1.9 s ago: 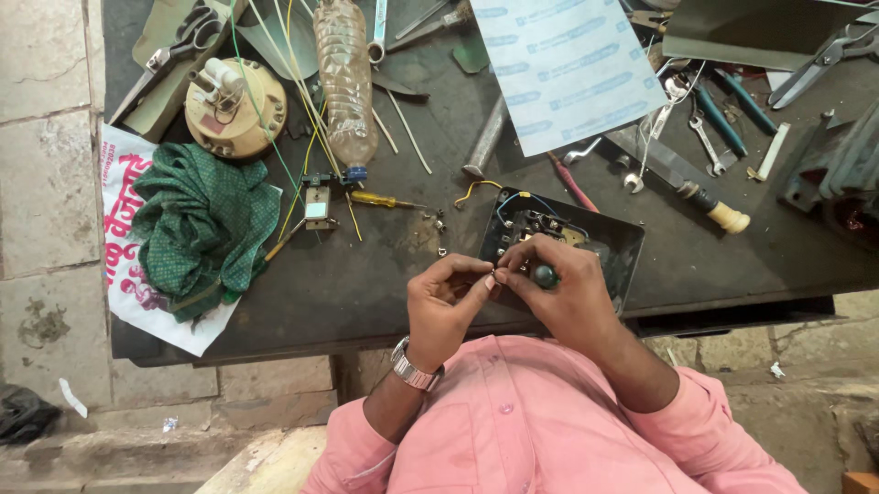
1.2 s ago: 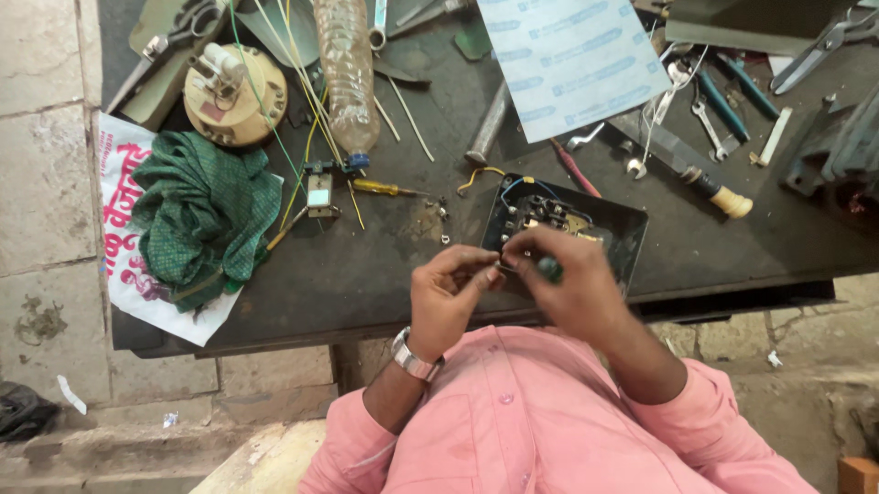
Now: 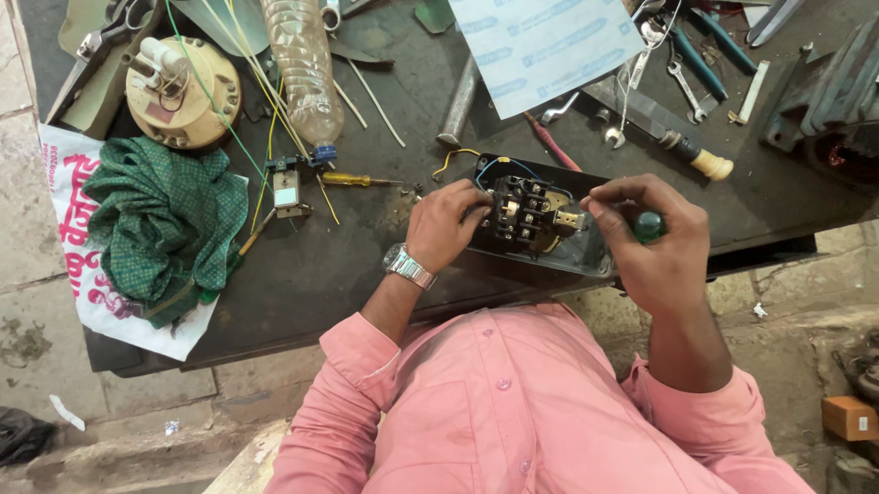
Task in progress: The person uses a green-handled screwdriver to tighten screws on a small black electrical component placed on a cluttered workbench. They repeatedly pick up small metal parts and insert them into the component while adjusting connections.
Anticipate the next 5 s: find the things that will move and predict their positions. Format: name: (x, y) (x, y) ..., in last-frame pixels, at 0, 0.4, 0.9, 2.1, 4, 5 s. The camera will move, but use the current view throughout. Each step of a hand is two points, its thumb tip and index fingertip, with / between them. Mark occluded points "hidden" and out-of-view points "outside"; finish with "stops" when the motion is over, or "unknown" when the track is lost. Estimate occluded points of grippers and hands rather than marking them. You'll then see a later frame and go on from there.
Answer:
green-handled screwdriver: (646, 225) (683, 244) (556, 210) (537, 202) hidden (476, 175)
small terminal screw with washer: (493, 202) (492, 198) (491, 209) (486, 204) hidden (468, 183)
left hand: (486, 208)/(487, 204) (485, 209)/(486, 203) (483, 213)/(485, 204) (483, 209)/(483, 202) (462, 239)/(479, 212) (461, 205)/(463, 192)
right hand: (596, 204)/(599, 194) (629, 199)/(634, 192) (568, 183)/(558, 189) (546, 160)/(534, 168) unknown

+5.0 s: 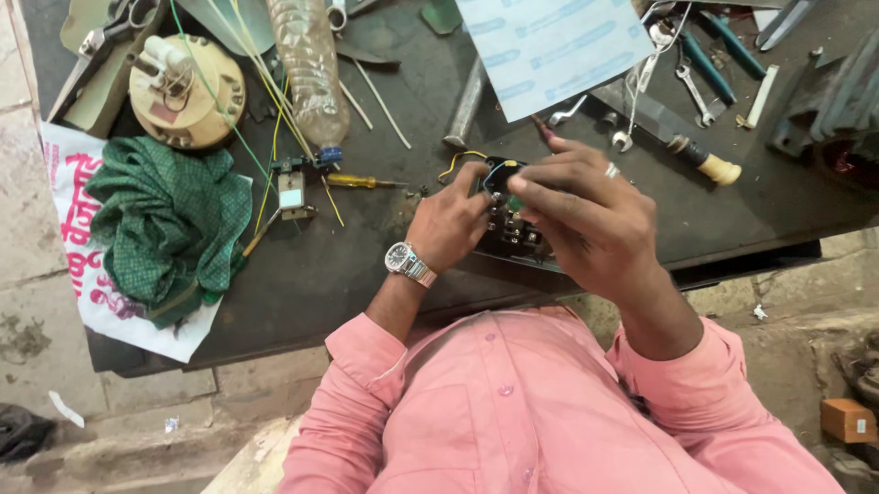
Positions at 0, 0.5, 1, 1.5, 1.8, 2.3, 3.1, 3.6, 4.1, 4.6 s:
green-handled screwdriver: (516, 202) (509, 206) (517, 202) (505, 202) (512, 193) (503, 197) (546, 184) (649, 188) (659, 199) (655, 219)
left hand: (485, 218)/(487, 204) (489, 216)/(490, 202) (459, 214)/(461, 196) (422, 221)/(417, 209) (433, 236)/(424, 217) (427, 233)/(421, 226) (427, 232)/(419, 231) (423, 233)/(421, 221) (527, 232)/(522, 216) (557, 210)/(539, 206)
right hand: (523, 203)/(509, 175) (504, 206)/(502, 177) (529, 202)/(521, 168) (519, 203)/(516, 180) (535, 190)/(522, 160) (520, 190)/(511, 171) (569, 169)/(587, 129) (707, 186)/(730, 155) (724, 203)/(737, 170) (725, 239)/(737, 225)

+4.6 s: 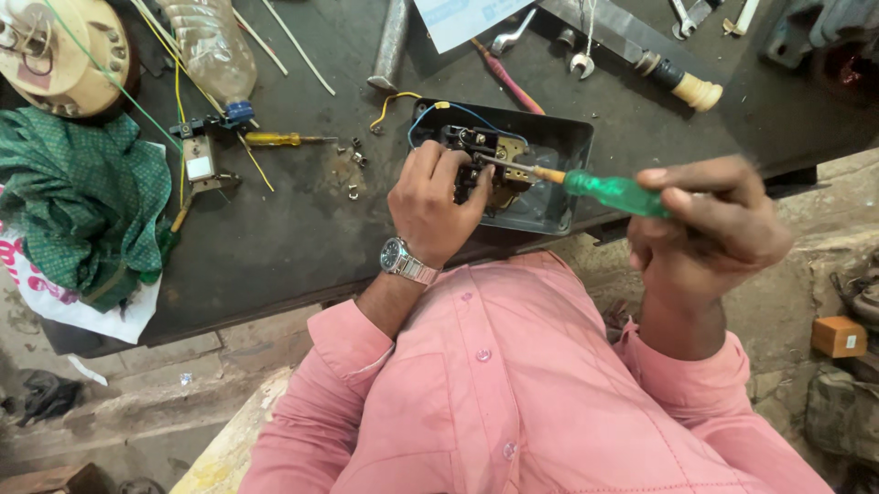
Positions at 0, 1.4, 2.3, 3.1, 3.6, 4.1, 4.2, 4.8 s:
green-handled screwdriver: (577, 182) (576, 184) (569, 168) (546, 177) (527, 173) (520, 174) (526, 175) (505, 175)
left hand: (489, 166)/(467, 164) (492, 162)/(466, 156) (481, 160)/(456, 148) (467, 148)/(437, 151) (463, 147)/(437, 147) (468, 151)/(429, 142) (463, 152)/(424, 145) (462, 153)/(420, 148)
right hand: (657, 204)/(670, 187) (660, 212)/(671, 177) (628, 183)/(628, 171) (589, 184)/(591, 155) (591, 160)/(581, 140) (574, 169)/(561, 152) (562, 170)/(560, 146) (551, 176)/(531, 156)

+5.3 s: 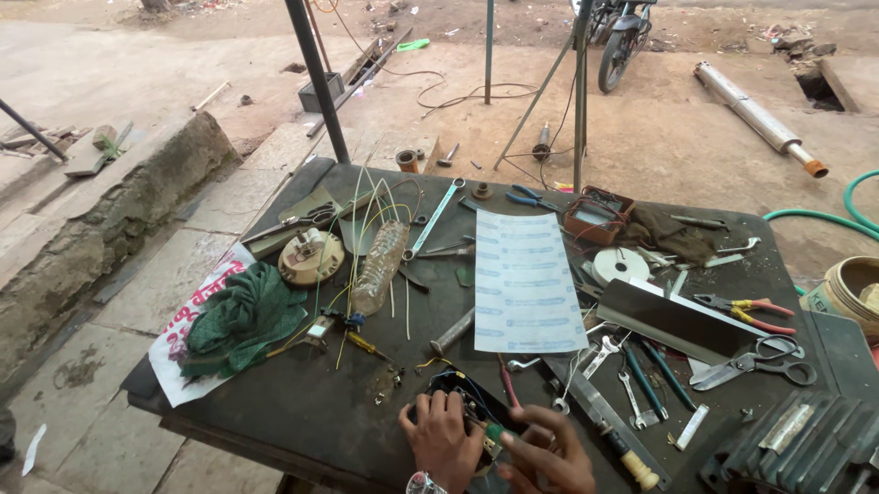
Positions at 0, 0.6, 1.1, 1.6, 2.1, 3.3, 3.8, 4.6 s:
green-handled screwdriver: (493, 431) (507, 426) (503, 420) (503, 416) (498, 415) (524, 411) (530, 411) (413, 387)
left hand: (481, 423)/(461, 403) (477, 420)/(456, 398) (474, 407)/(456, 394) (475, 405)/(458, 396) (471, 403)/(457, 397) (470, 402)/(457, 396) (385, 368)/(379, 363) (401, 384)/(406, 374)
right hand: (502, 449)/(505, 427) (538, 449)/(525, 422) (531, 447)/(529, 423) (537, 443)/(535, 424) (530, 444)/(530, 420) (560, 429)/(566, 413) (566, 440)/(583, 421) (423, 399)/(444, 387)

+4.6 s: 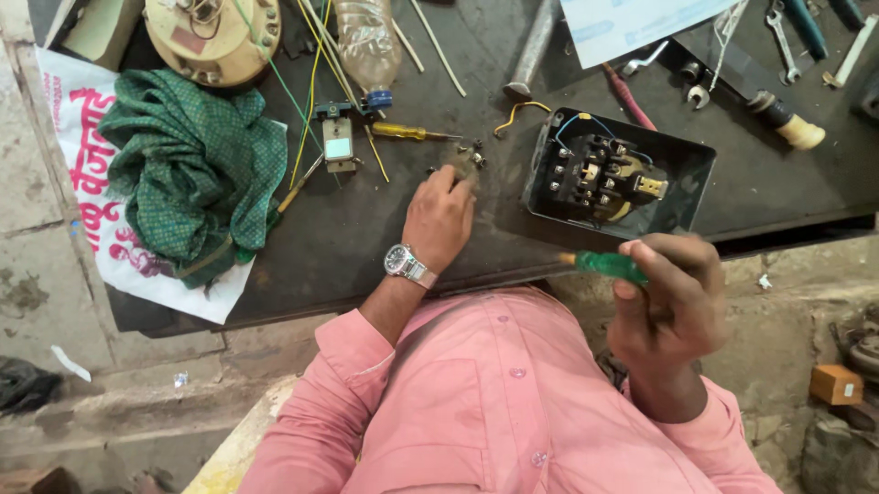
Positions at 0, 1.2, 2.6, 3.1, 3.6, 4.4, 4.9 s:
green-handled screwdriver: (588, 261) (531, 251) (535, 270) (592, 268) (664, 264) (696, 238) (714, 220)
small metal terminal clamp washer: hidden (486, 241) (490, 263) (540, 258) (608, 250) (649, 232) (649, 194)
left hand: (474, 199)/(473, 185) (479, 234)/(480, 231) (483, 258)/(485, 250) (529, 262)/(532, 248) (594, 249)/(597, 237) (644, 235)/(652, 219) (640, 204)/(651, 191)
right hand: (620, 274)/(640, 244) (500, 251)/(502, 235) (500, 275)/(505, 262) (549, 268)/(557, 256) (621, 261)/(625, 247) (657, 237)/(656, 225) (682, 213)/(686, 203)

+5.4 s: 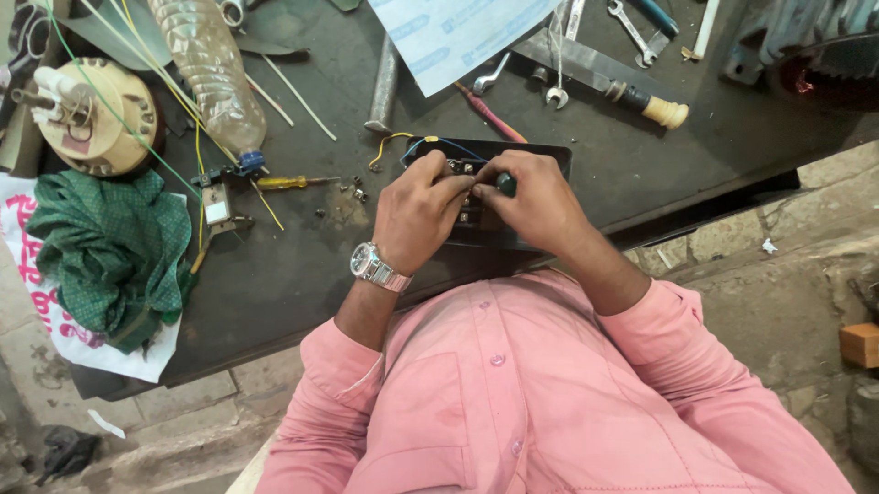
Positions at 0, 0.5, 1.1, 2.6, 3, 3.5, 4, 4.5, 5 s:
green-handled screwdriver: (505, 182) (501, 180) (492, 189) (494, 182) (499, 178) (512, 159) (645, 157) (663, 150) (563, 187)
left hand: (465, 192)/(469, 180) (463, 191)/(468, 180) (461, 193)/(458, 183) (458, 193)/(451, 182) (469, 193)/(458, 183) (470, 191)/(463, 192) (466, 191)/(461, 185) stops
right hand: (478, 191)/(481, 178) (477, 188)/(481, 176) (471, 194)/(473, 179) (468, 184)/(471, 173) (472, 183)/(474, 174) (469, 182)/(480, 175) (652, 129)/(661, 119) (659, 141)/(750, 109) (562, 196)/(626, 174)

